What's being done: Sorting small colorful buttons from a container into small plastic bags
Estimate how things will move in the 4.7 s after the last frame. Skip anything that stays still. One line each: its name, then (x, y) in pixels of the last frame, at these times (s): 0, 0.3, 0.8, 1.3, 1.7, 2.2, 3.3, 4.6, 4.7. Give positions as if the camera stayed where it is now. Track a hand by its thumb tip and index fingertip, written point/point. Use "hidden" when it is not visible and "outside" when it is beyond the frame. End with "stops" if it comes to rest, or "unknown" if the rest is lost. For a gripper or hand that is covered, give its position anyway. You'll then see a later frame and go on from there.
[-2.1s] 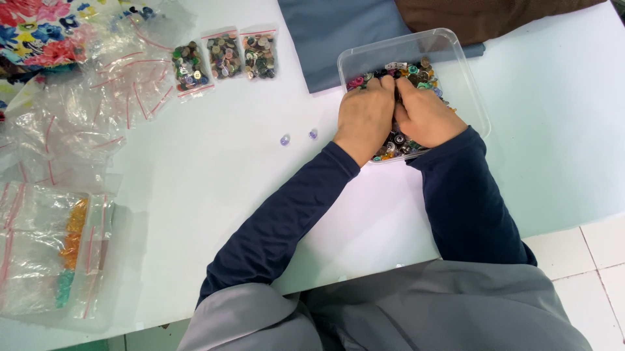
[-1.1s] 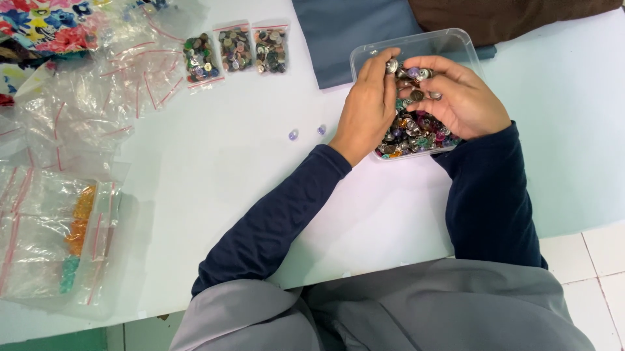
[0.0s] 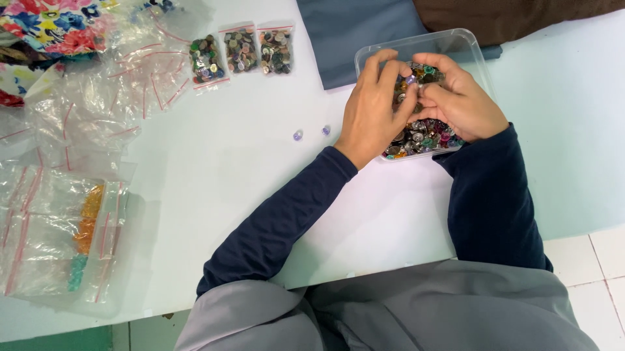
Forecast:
translucent purple button: (411, 80) (407, 77) (398, 68) (266, 106) (253, 129) (240, 153) (239, 156) (252, 145) (252, 145)
translucent purple button: hidden hidden hidden (402, 72) (281, 156) (273, 141) stops
left hand: (410, 86)/(405, 74) (407, 86)/(405, 74) (399, 78)/(402, 61) (269, 111)/(268, 101) (250, 148)/(245, 143) (248, 154)/(242, 150) (247, 153)/(242, 142) (392, 132)/(392, 116) (399, 135)/(396, 119)
right hand: (421, 89)/(410, 59) (416, 78)/(402, 68) (400, 102)/(392, 100) (394, 76)/(402, 68) (271, 161)/(276, 152) (260, 148)/(270, 138) (268, 158)/(264, 131) (403, 145)/(404, 105) (404, 139)/(406, 104)

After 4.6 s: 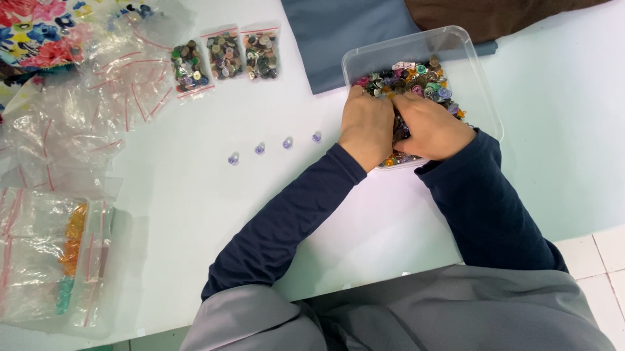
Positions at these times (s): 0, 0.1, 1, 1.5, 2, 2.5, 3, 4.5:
left hand: (382, 136)/(381, 120) (388, 139)/(385, 123) (390, 104)/(394, 87) (400, 105)/(400, 101) (389, 108)/(403, 97) (408, 118)/(401, 118) (388, 102)/(385, 94) (380, 95)/(385, 86)
right hand: (394, 149)/(393, 108) (395, 143)/(395, 106) (401, 111)/(397, 101) (397, 119)/(399, 103) (394, 116)/(403, 99) (400, 120)/(396, 88) (393, 105)/(406, 132) (410, 97)/(384, 106)

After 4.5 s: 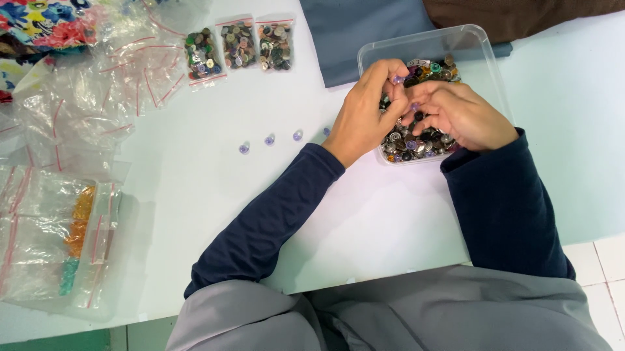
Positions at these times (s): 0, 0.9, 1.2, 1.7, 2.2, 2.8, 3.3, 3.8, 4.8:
translucent purple button: (398, 80) (312, 101) (308, 113) (301, 132) (295, 149) (300, 147) stops
translucent purple button: (415, 107) (442, 65) (391, 101) (330, 144) (329, 140) (328, 141) (327, 143) (327, 143) hidden
left hand: (398, 89)/(403, 80) (310, 112)/(313, 90) (291, 164)/(294, 157) (293, 156)/(294, 152) (295, 155)/(292, 150) (391, 138)/(381, 122) (404, 149)/(414, 100) (402, 144)/(403, 110) (399, 96)/(410, 72)
right hand: (426, 93)/(399, 101) (442, 69)/(445, 55) (304, 190)/(302, 187) (324, 153)/(323, 146) (325, 151)/(320, 138) (391, 102)/(379, 83) (411, 139)/(421, 86) (408, 136)/(420, 103) (416, 106)/(413, 86)

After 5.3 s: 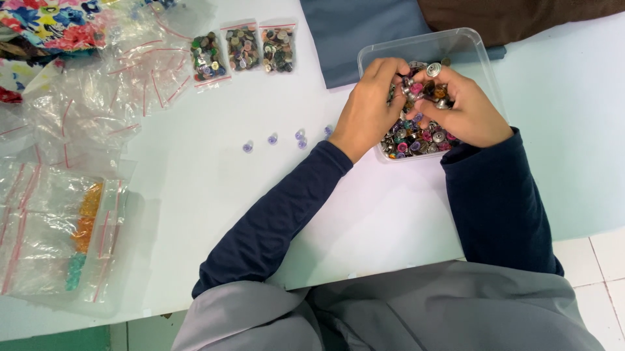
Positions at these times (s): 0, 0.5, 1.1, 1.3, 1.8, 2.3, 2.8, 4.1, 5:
translucent purple button: hidden (434, 103) (436, 99) (434, 100) (409, 89) (407, 87) (407, 87) (250, 139) (238, 155)
translucent purple button: hidden hidden hidden hidden hidden (422, 95) (427, 86) hidden (267, 154)
left hand: (395, 93)/(407, 74) (424, 110)/(419, 109) (411, 110)/(424, 101) (424, 113)/(426, 98) (409, 99)/(405, 91) (406, 96)/(406, 89) (405, 97)/(406, 89) (254, 145)/(252, 134) (254, 167)/(244, 147)
right hand: (415, 102)/(411, 87) (436, 83)/(425, 70) (443, 82)/(429, 70) (443, 83)/(429, 66) (415, 103)/(414, 77) (413, 106)/(414, 92) (422, 116)/(416, 85) (304, 198)/(296, 197) (273, 161)/(262, 153)

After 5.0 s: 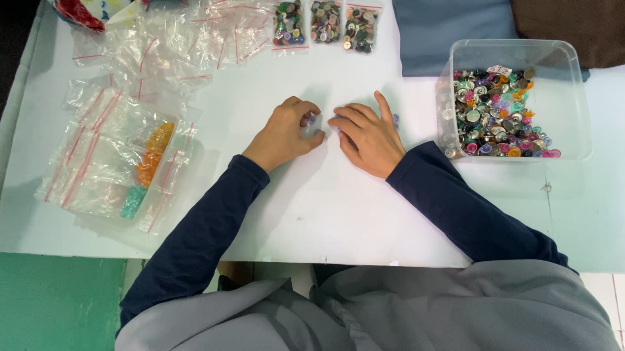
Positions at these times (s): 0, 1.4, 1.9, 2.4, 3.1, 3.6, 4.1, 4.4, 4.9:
translucent purple button: (310, 119) (324, 122) stops
translucent purple button: (337, 125) (350, 122) stops
translucent purple button: hidden hidden hidden hidden (514, 90) (513, 87) (511, 71) (507, 67) (505, 67)
left hand: (322, 134)/(315, 114) (472, 128)/(484, 112) (466, 120)/(477, 105) (485, 102)/(508, 67) (492, 84)/(505, 69) (512, 95)/(519, 74) (512, 76)/(520, 62) (506, 75)/(515, 63) (504, 76)/(512, 61)
right hand: (341, 133)/(332, 123) (472, 152)/(466, 115) (480, 143)/(485, 97) (508, 100)/(496, 72) (523, 79)/(505, 58) (531, 78)/(507, 57) (536, 59)/(513, 54) (518, 85)/(505, 58) (522, 64)/(503, 56)

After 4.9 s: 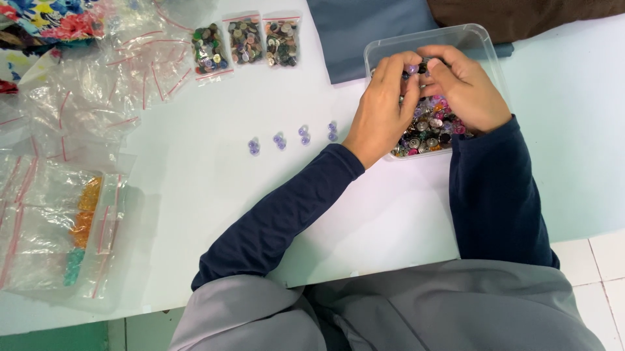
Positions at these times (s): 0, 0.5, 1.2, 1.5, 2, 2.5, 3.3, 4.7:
translucent purple button: (412, 69) (412, 71) (380, 67) (262, 88) (207, 163) (216, 166) hidden hidden
small clear zip bag with red strip: hidden hidden hidden hidden hidden hidden (170, 84) (244, 171)
left hand: (413, 78)/(418, 62) (414, 80)/(417, 64) (382, 78)/(385, 63) (267, 96)/(267, 81) (211, 168)/(202, 152) (223, 171)/(209, 155) (190, 178)/(184, 167) (149, 150)/(199, 152)
right hand: (432, 60)/(415, 53) (419, 79)/(418, 79) (418, 65)/(420, 62) (423, 49)/(424, 45) (234, 153)/(214, 143) (231, 163)/(207, 147) (172, 119)/(169, 105) (267, 162)/(264, 157)

